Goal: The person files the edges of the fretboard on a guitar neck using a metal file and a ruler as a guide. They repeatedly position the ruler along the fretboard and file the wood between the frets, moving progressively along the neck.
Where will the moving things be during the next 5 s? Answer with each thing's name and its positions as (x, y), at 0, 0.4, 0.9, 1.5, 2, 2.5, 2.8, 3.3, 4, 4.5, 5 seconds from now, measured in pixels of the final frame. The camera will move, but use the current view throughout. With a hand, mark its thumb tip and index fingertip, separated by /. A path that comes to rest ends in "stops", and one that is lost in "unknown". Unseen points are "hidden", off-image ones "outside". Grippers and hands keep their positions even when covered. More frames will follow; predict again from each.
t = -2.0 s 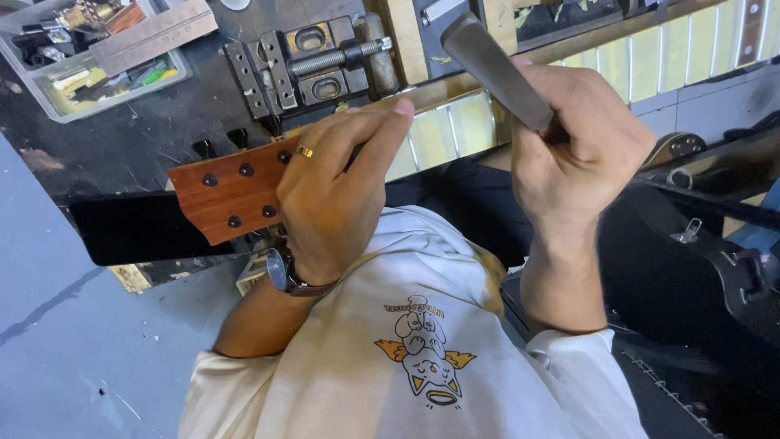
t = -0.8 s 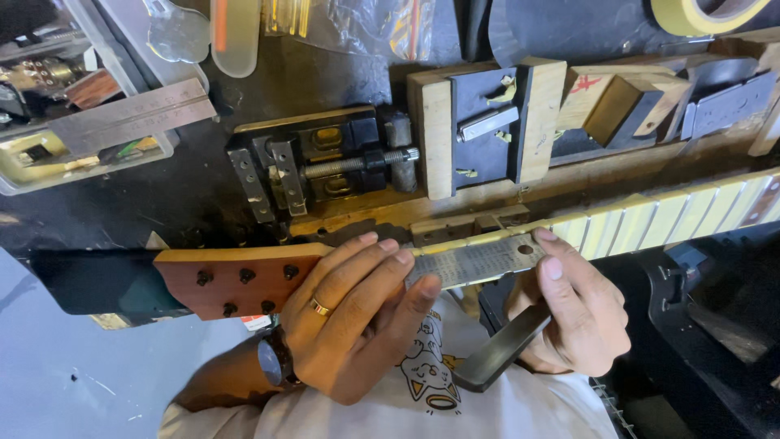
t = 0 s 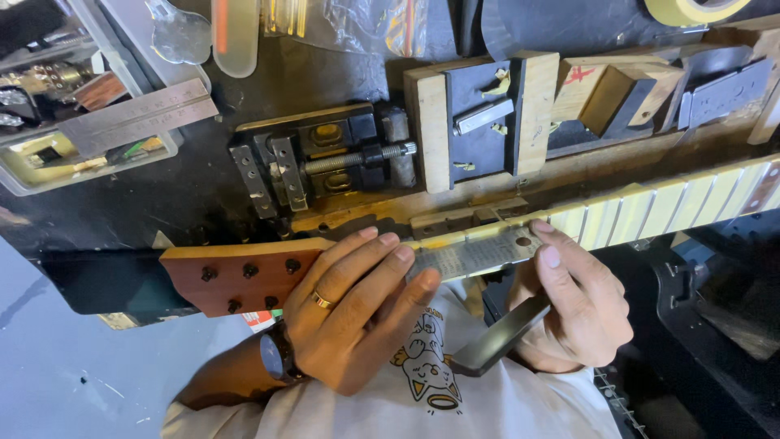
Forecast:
metal file with red handle: (507, 332) (512, 339) (526, 346) (506, 288) (477, 289) (479, 260) (526, 244) (479, 285) (521, 221) (479, 270) (475, 277)
left hand: (435, 279)/(428, 272) (438, 284)/(428, 276) (447, 303)/(434, 293) (430, 310)/(400, 318) (419, 305)/(405, 309) (430, 308)/(413, 308) (427, 304)/(409, 307) (435, 305)/(418, 304) (434, 297)/(415, 303) (431, 301)/(414, 306) (435, 304)/(417, 307)
right hand: (531, 236)/(545, 249) (531, 244)/(545, 254) (539, 252)/(550, 257) (491, 351)/(527, 308) (479, 355)/(492, 332) (476, 337)/(488, 307) (505, 324)/(534, 302) (480, 357)/(491, 332) (502, 321)/(526, 286) (479, 351)/(494, 320) (475, 356)/(489, 330)

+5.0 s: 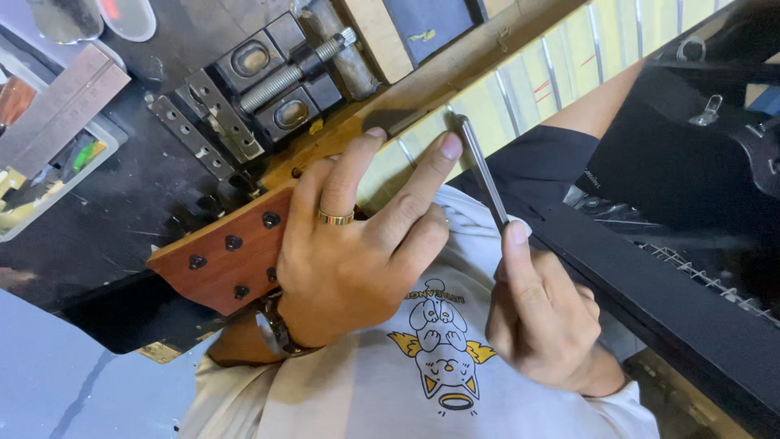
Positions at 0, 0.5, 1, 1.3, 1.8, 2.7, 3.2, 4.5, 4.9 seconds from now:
metal file with red handle: (485, 180) (508, 150) (461, 131) (732, 159) (723, 168) (580, 177) (581, 171) (585, 156) (589, 173)
short steel ruler with hole: hidden hidden hidden (416, 247) (453, 182) (454, 111) (452, 109) (447, 99) (455, 108)
left hand: (426, 204)/(417, 225) (428, 191)/(411, 227) (430, 197)/(415, 222) (426, 256)/(429, 248) (394, 204)/(407, 202) (389, 140)/(390, 150) (395, 135)/(370, 127) (384, 129)/(389, 137) (388, 129)/(385, 147)
right hand: (519, 271)/(519, 230) (523, 239)/(540, 190) (498, 242)/(493, 189) (616, 205)/(637, 187) (540, 144)/(545, 130) (537, 81)/(553, 66) (542, 79)/(552, 67) (545, 116)/(534, 51) (576, 88)/(528, 36)

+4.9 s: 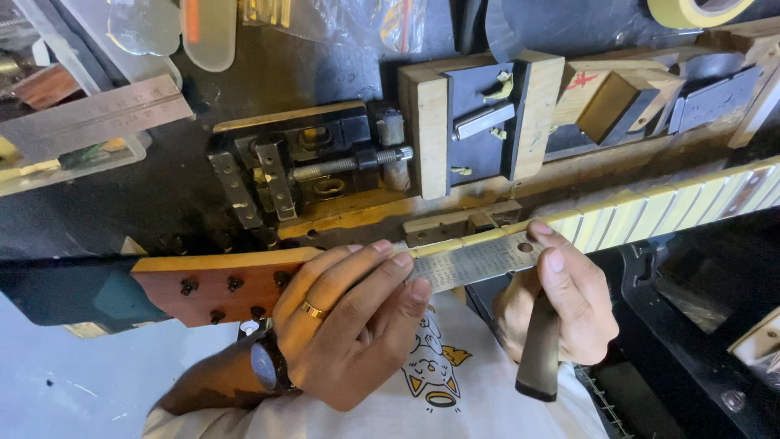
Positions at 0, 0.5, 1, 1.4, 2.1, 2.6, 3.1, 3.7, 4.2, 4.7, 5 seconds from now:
metal file with red handle: (541, 341) (536, 346) (534, 354) (543, 360) (566, 370) (497, 288) (465, 293) (467, 257) (480, 216) (627, 408) (581, 378)
short steel ruler with hole: (472, 262) (471, 266) (470, 269) (472, 271) (471, 287) hidden hidden hidden hidden (475, 331) (482, 278)
left hand: (426, 283)/(416, 289) (430, 292)/(417, 291) (427, 297)/(415, 294) (426, 302)/(422, 294) (416, 318)/(427, 300) (419, 355)/(392, 346) (424, 340)/(400, 330) (433, 333)/(401, 329) (432, 336)/(405, 329) (428, 349)/(441, 348) (428, 297)/(440, 309)
right hand: (554, 271)/(539, 221) (546, 265)/(536, 235) (534, 268)/(551, 261) (539, 264)/(542, 256) (532, 270)/(545, 273) (480, 351)/(516, 315) (461, 351)/(474, 332) (460, 335)/(474, 310) (481, 325)/(487, 301) (521, 324)/(540, 316) (544, 268)/(556, 270)

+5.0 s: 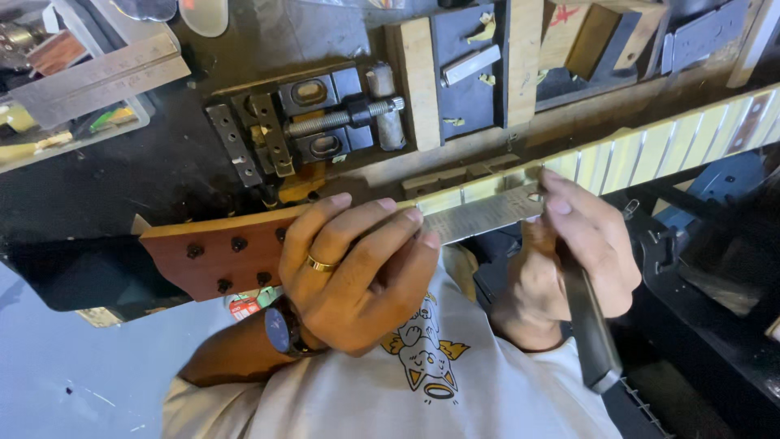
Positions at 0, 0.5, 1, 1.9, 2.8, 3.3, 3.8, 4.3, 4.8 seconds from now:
metal file with red handle: (585, 311) (569, 318) (551, 316) (561, 308) (549, 319) (550, 322) (547, 324) (538, 320) (531, 324)
short steel ruler with hole: (475, 217) (472, 203) (473, 202) (473, 200) (472, 203) (474, 206) (474, 208) (471, 210) (470, 218)
left hand: (421, 233)/(434, 245) (432, 222)/(415, 210) (435, 220)/(419, 233) (436, 220)/(425, 223) (428, 218)/(422, 230) (437, 231)/(424, 234) (436, 234)/(429, 230) (428, 232)/(416, 236) (429, 238)/(414, 247)
right hand: (538, 207)/(550, 208) (547, 212)/(552, 201) (553, 201)/(545, 196) (559, 207)/(537, 155) (548, 202)/(541, 186) (546, 206)/(551, 199) (552, 209)/(541, 185) (551, 209)/(544, 202) (539, 233)/(543, 210)

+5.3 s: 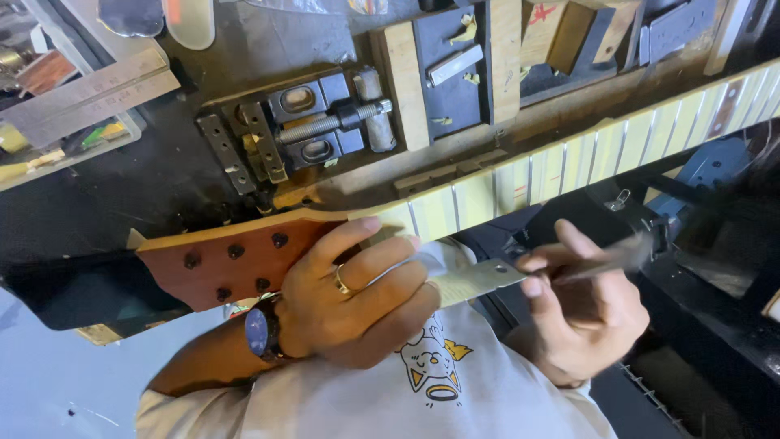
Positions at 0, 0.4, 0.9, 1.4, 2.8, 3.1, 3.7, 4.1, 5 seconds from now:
metal file with red handle: (600, 261) (484, 234) (464, 242) (458, 175) (457, 237) (500, 213) (453, 198) (634, 295) (581, 271)
short steel ruler with hole: (463, 283) hidden hidden hidden hidden hidden hidden (449, 287) (470, 200)
left hand: (416, 294)/(427, 286) (426, 262)/(405, 276) (427, 275)/(405, 274) (427, 270)/(405, 272) (435, 252)/(417, 263) (428, 249)/(409, 266) (437, 256)/(416, 265) (420, 296)/(433, 293) (408, 210)/(426, 224)
right hand: (525, 275)/(562, 229) (486, 306)/(509, 256) (467, 311)/(475, 281) (468, 283)/(481, 244) (460, 309)/(472, 276) (497, 286)/(514, 252) (460, 296)/(472, 254) (522, 278)/(557, 276) (539, 196)/(549, 192)

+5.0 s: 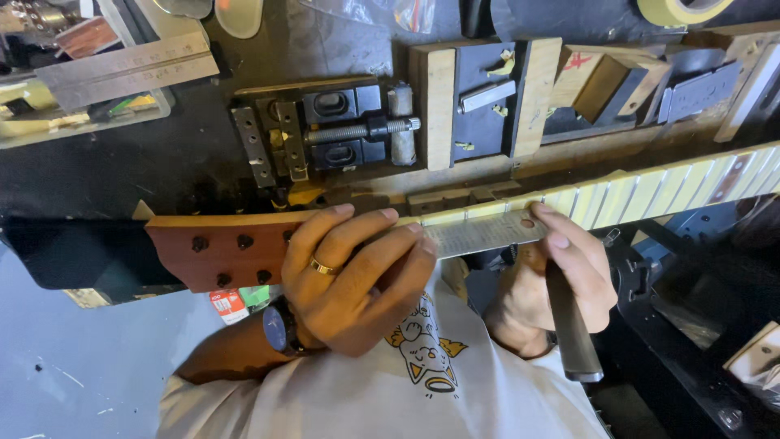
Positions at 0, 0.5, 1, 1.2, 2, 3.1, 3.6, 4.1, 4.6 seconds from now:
metal file with red handle: (568, 317) (551, 319) (548, 318) (547, 317) (542, 316) (541, 325) (529, 323) stops
left hand: (417, 237)/(431, 252) (441, 249)/(436, 244) (445, 258)/(436, 249) (443, 260)/(437, 247) (439, 255)/(436, 243) (429, 261)/(434, 245) stops
right hand: (539, 239)/(550, 237) (549, 232)/(563, 227) (549, 237)/(548, 224) (542, 232)/(565, 230) (549, 236)/(557, 231) (547, 230)/(549, 235) (541, 235)/(554, 237) (539, 236)/(565, 236) (534, 250)/(553, 239)

